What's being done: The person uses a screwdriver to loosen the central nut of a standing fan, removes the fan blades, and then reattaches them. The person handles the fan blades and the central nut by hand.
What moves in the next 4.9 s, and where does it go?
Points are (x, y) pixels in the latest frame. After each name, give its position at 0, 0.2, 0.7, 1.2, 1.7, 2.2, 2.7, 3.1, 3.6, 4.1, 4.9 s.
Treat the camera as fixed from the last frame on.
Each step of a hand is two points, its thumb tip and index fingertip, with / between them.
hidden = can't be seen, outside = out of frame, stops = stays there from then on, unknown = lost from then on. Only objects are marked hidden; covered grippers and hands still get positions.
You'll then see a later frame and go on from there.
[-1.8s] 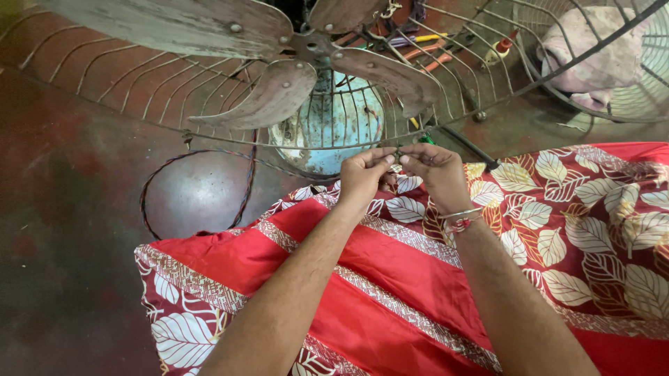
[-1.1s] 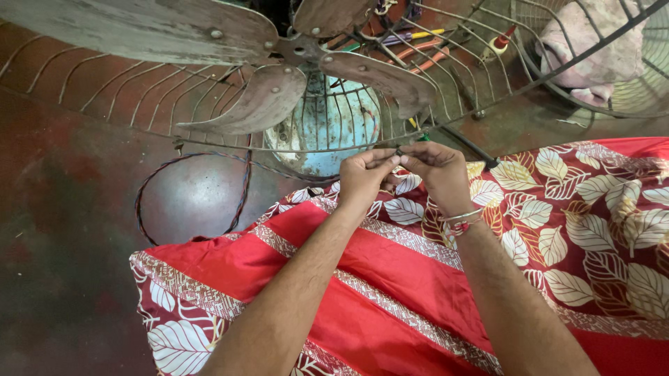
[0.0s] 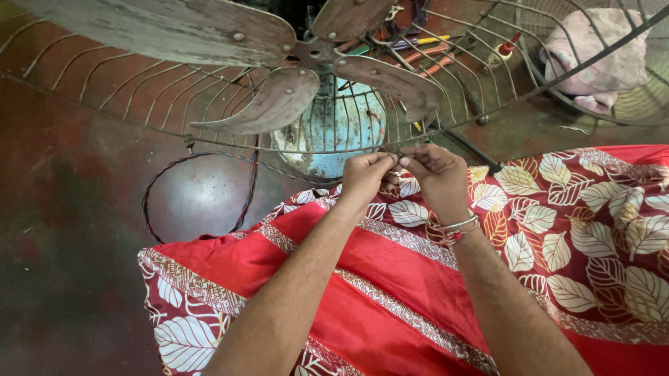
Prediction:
standing fan with wire guard: (324, 63) (324, 63) (324, 63) (324, 63) (324, 63) (324, 63) (324, 63) (324, 63) (324, 63) (324, 63) outside
left hand: (392, 158)/(399, 164) (390, 154)/(396, 162) (398, 157)/(400, 155) (398, 155)/(400, 156) (395, 159)/(398, 168) (399, 162)/(399, 157) (388, 168)/(388, 170) (372, 164)/(373, 165) (340, 154)/(339, 154) (202, 71)/(186, 71) (247, 84)/(242, 86)
right hand: (404, 161)/(404, 151) (407, 157)/(405, 150) (407, 158)/(405, 149) (410, 153)/(407, 149) (405, 160)/(401, 152) (408, 160)/(403, 152) (412, 164)/(411, 160) (395, 173)/(396, 173) (379, 157)/(381, 154) (365, 118)/(370, 102) (382, 97)/(392, 79)

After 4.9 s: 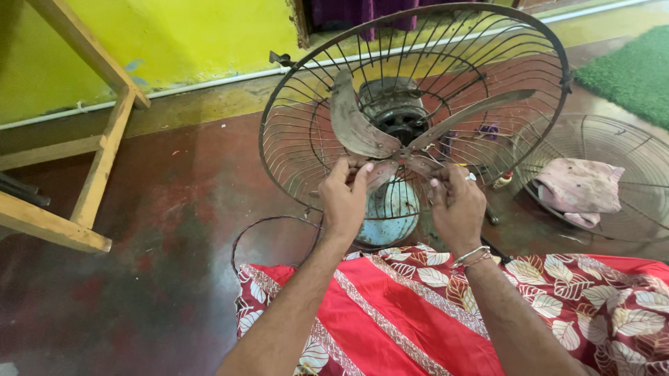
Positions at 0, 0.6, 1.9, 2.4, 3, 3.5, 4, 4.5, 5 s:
left hand: (368, 166)/(363, 166) (394, 181)/(389, 174) (394, 184)/(390, 177) (375, 180)/(369, 179) (388, 173)/(373, 146) (381, 180)/(373, 175) (382, 175)/(369, 159) (380, 175)/(370, 159) (425, 228)/(423, 223)
right hand: (433, 181)/(439, 173) (434, 189)/(434, 182) (463, 183)/(470, 178) (433, 157)/(436, 156) (425, 157)/(426, 150) (422, 154)/(424, 149) (424, 153)/(429, 146) (426, 161)/(432, 152) (453, 235)/(454, 233)

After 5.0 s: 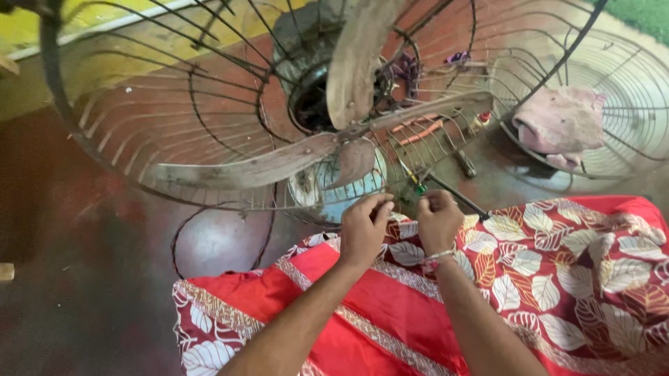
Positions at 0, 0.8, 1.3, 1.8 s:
metal fan blade assembly: (350, 134) (350, 134) (336, 119) (332, 126)
standing fan with wire guard: (329, 92) (329, 92) (316, 65) (324, 70)
left hand: (390, 203)/(388, 195) (388, 184)/(389, 183) (309, 152)/(308, 154) (330, 144)/(321, 134)
right hand: (425, 196)/(426, 194) (396, 191)/(392, 179) (380, 141)/(380, 126) (357, 113)/(342, 101)

